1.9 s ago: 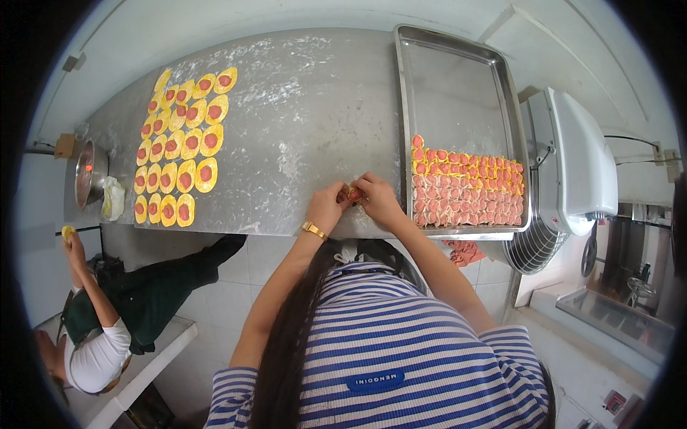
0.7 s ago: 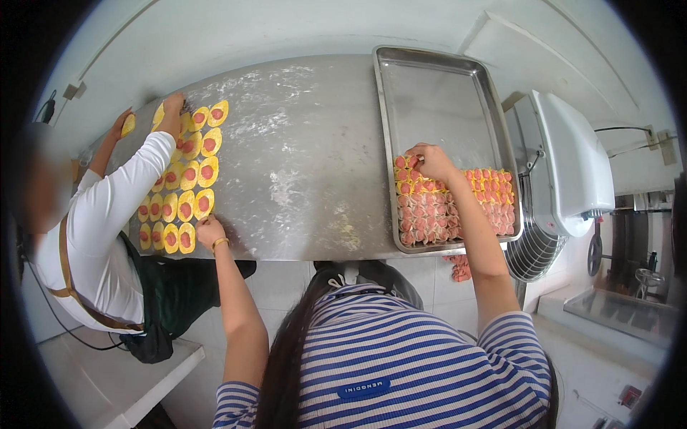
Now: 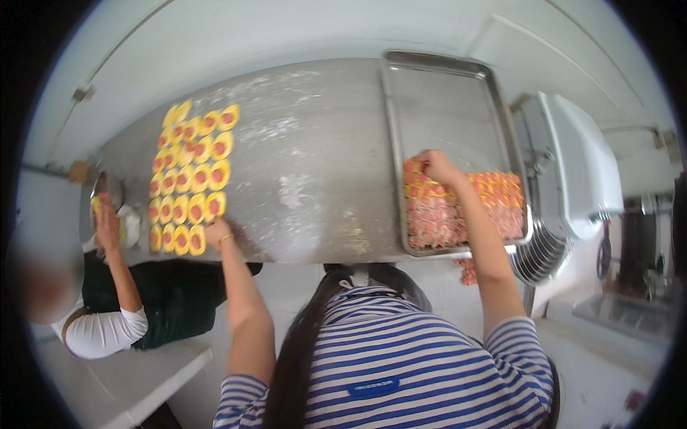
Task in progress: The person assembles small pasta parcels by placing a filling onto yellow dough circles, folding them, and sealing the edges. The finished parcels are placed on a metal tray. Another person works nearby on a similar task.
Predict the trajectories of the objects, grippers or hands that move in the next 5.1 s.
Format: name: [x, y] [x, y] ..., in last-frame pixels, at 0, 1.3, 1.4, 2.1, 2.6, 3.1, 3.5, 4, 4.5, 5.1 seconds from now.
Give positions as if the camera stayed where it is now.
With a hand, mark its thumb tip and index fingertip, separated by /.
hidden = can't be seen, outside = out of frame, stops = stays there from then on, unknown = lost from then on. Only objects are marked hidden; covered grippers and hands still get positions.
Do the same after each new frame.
yellow dough parcel with pink filling: [215, 207] [328, 209] [329, 209] [335, 208] [346, 222] [347, 223] [350, 222] [346, 224] [344, 226] [463, 154]
left hand: [215, 215]/[217, 225] [322, 215]/[324, 203] [324, 215]/[326, 203] [333, 216]/[331, 208] [346, 228]/[342, 215] [349, 230]/[346, 218] [353, 229]/[343, 224] [349, 231]/[344, 222] [300, 227]/[297, 223] [201, 247]/[194, 252]
right hand: [429, 168]/[410, 159] [346, 210]/[343, 201] [345, 212]/[342, 203] [352, 214]/[349, 202] [360, 220]/[352, 207] [360, 222]/[355, 219] [364, 224]/[354, 216] [359, 226]/[350, 219] [359, 231]/[345, 222] [462, 161]/[463, 147]

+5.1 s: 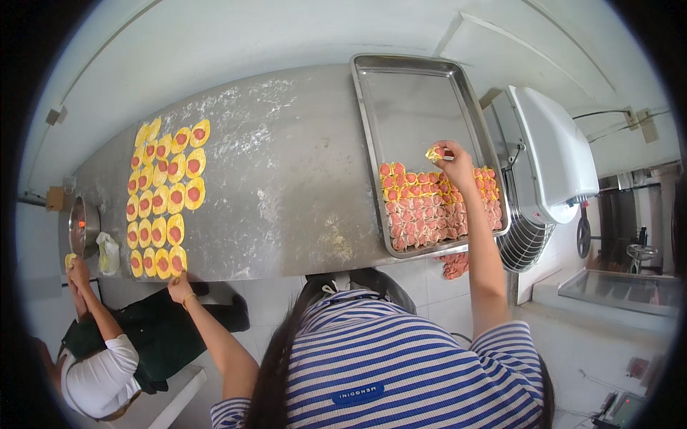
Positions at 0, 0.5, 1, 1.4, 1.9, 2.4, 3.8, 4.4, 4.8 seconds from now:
yellow dough parcel with pink filling: [436, 153] [405, 166] stops
yellow dough parcel with pink filling: [178, 262] [176, 265] [188, 260] [245, 222] [307, 214] [311, 227] [329, 232] stops
left hand: [183, 271]/[177, 277] [172, 273]/[174, 275] [179, 270]/[181, 258] [225, 233]/[231, 223] [296, 220]/[301, 204] [305, 231]/[302, 219] [331, 237]/[325, 229] stops
right hand: [434, 160]/[435, 146] [412, 169]/[399, 161] [410, 171]/[393, 162] [417, 173]/[400, 159] [327, 205]/[321, 201] [325, 230]/[320, 217] [342, 229]/[334, 223] [348, 232]/[340, 224] [341, 230]/[334, 223]

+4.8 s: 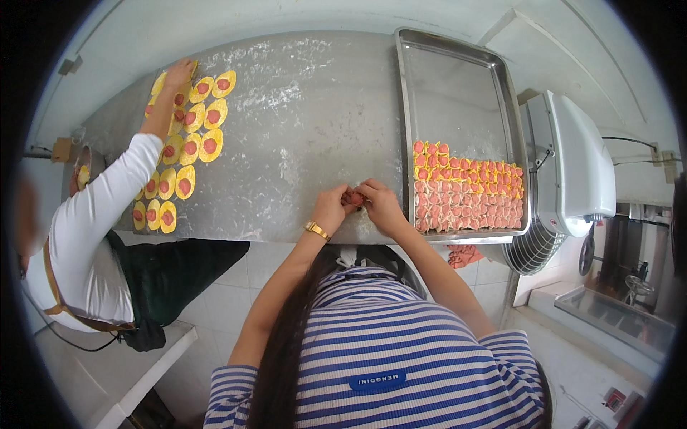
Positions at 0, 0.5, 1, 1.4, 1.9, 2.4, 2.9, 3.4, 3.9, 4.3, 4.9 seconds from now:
yellow dough parcel with pink filling: [355, 198] [357, 201] [438, 152] [450, 149] stops
yellow dough parcel with pink filling: [210, 146] [210, 146] [210, 146] [219, 164] [272, 163] [325, 159] [340, 184] [350, 181] [353, 182] [358, 194] [360, 197]
left hand: [355, 205]/[352, 196] [247, 181]/[243, 177] [204, 159]/[202, 164] [204, 174]/[209, 164] [249, 175]/[257, 165] [298, 167]/[307, 156] [325, 189]/[330, 178] [336, 187]/[335, 181] [341, 190]/[341, 177] [348, 202]/[345, 198] [356, 205]/[354, 192]
right hand: [364, 201]/[358, 193] [363, 205]/[355, 192] [436, 159]/[435, 145] [455, 153]/[445, 142] [457, 152]/[440, 141] [421, 141]/[415, 127] [354, 182]/[351, 176] [359, 185]/[359, 175] [363, 190]/[362, 175] [363, 200]/[362, 180] [371, 198]/[364, 189]

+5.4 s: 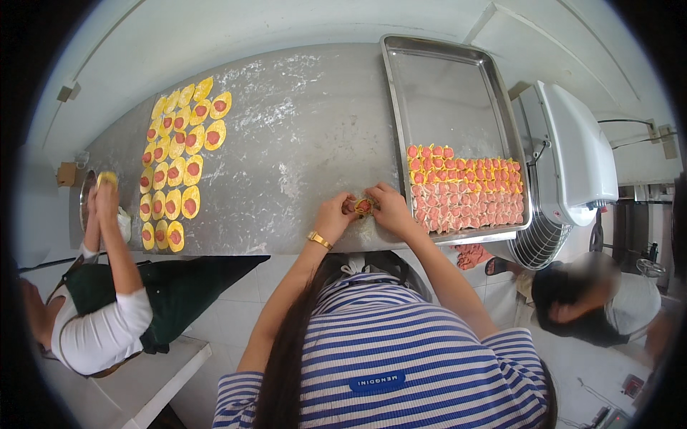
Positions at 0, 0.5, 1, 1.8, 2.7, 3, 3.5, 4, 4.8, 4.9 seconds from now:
yellow dough parcel with pink filling: [363, 206] [360, 204] [362, 202] [358, 205] [475, 147] [456, 150] stops
yellow dough parcel with pink filling: [215, 135] [215, 135] [215, 135] [215, 135] [215, 138] [236, 159] [293, 168] [361, 175] [352, 201] [349, 198]
left hand: [360, 212]/[354, 203] [361, 213]/[354, 205] [358, 211]/[354, 203] [278, 186]/[278, 184] [210, 145]/[214, 152] [217, 170]/[222, 163] [269, 181]/[274, 173] [331, 180]/[335, 169] [340, 202]/[340, 195] [340, 201]/[338, 196]
right hand: [375, 206]/[367, 197] [373, 206]/[364, 200] [374, 206]/[364, 195] [364, 211]/[358, 198] [472, 154]/[472, 141] [457, 154]/[449, 145] [458, 157]/[447, 150] [382, 163]/[374, 160] [364, 198]/[361, 190] [364, 198]/[360, 189]

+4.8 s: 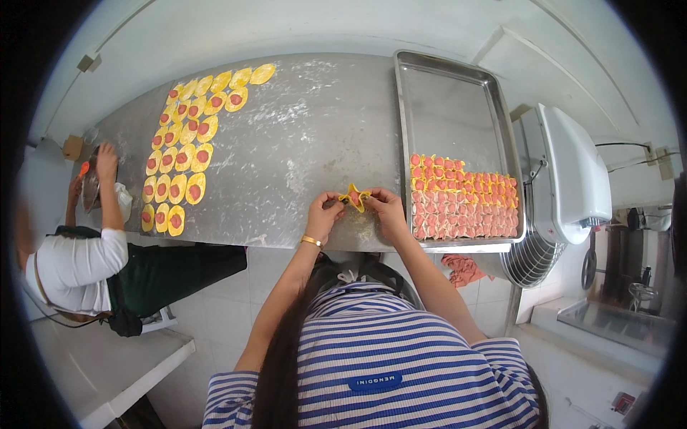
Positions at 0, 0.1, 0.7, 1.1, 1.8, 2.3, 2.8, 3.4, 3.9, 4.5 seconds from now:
yellow dough parcel with pink filling: [355, 198] [352, 195] [366, 209] [367, 211] [366, 214] [366, 215] [369, 214] [372, 210] [367, 214] [472, 153]
left hand: [342, 203]/[342, 196] [342, 202]/[340, 196] [355, 215]/[353, 210] [364, 218]/[359, 207] [363, 221]/[358, 213] [365, 225]/[361, 215] [364, 221]/[361, 212] [365, 219]/[362, 210] [213, 218]/[213, 220] [183, 199]/[186, 199]
right hand: [365, 201]/[362, 193] [365, 200]/[363, 192] [372, 214]/[369, 201] [378, 212]/[370, 203] [377, 217]/[370, 208] [375, 218]/[369, 211] [379, 219]/[372, 207] [379, 217]/[374, 200] [376, 218]/[366, 207] [465, 159]/[467, 148]

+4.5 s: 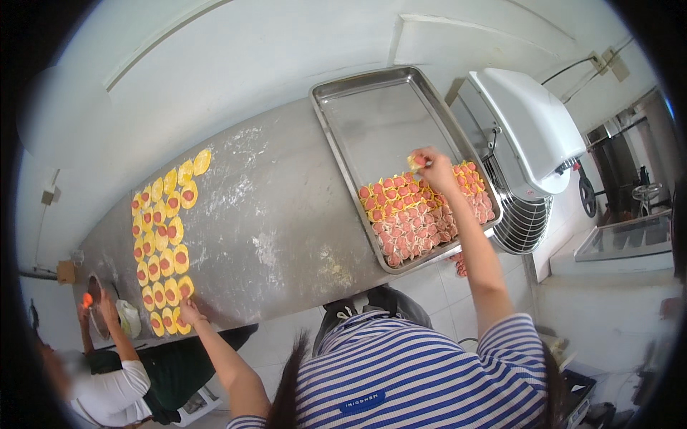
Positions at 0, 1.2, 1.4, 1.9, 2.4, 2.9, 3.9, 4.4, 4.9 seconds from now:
yellow dough parcel with pink filling: [418, 161] [418, 175] stops
yellow dough parcel with pink filling: [186, 289] [282, 241] [305, 238] [306, 259] [305, 255] [311, 254] [332, 263] stops
left hand: [183, 296]/[185, 295] [270, 255]/[272, 245] [292, 251]/[294, 238] [303, 264]/[303, 253] [310, 259]/[307, 259] [316, 260]/[313, 253] [342, 267]/[333, 256] stops
right hand: [414, 169]/[412, 156] [410, 162]/[400, 150] [346, 208]/[339, 204] [326, 251]/[320, 246] [326, 251]/[323, 244] [331, 253]/[327, 244] [347, 256]/[339, 254] stops

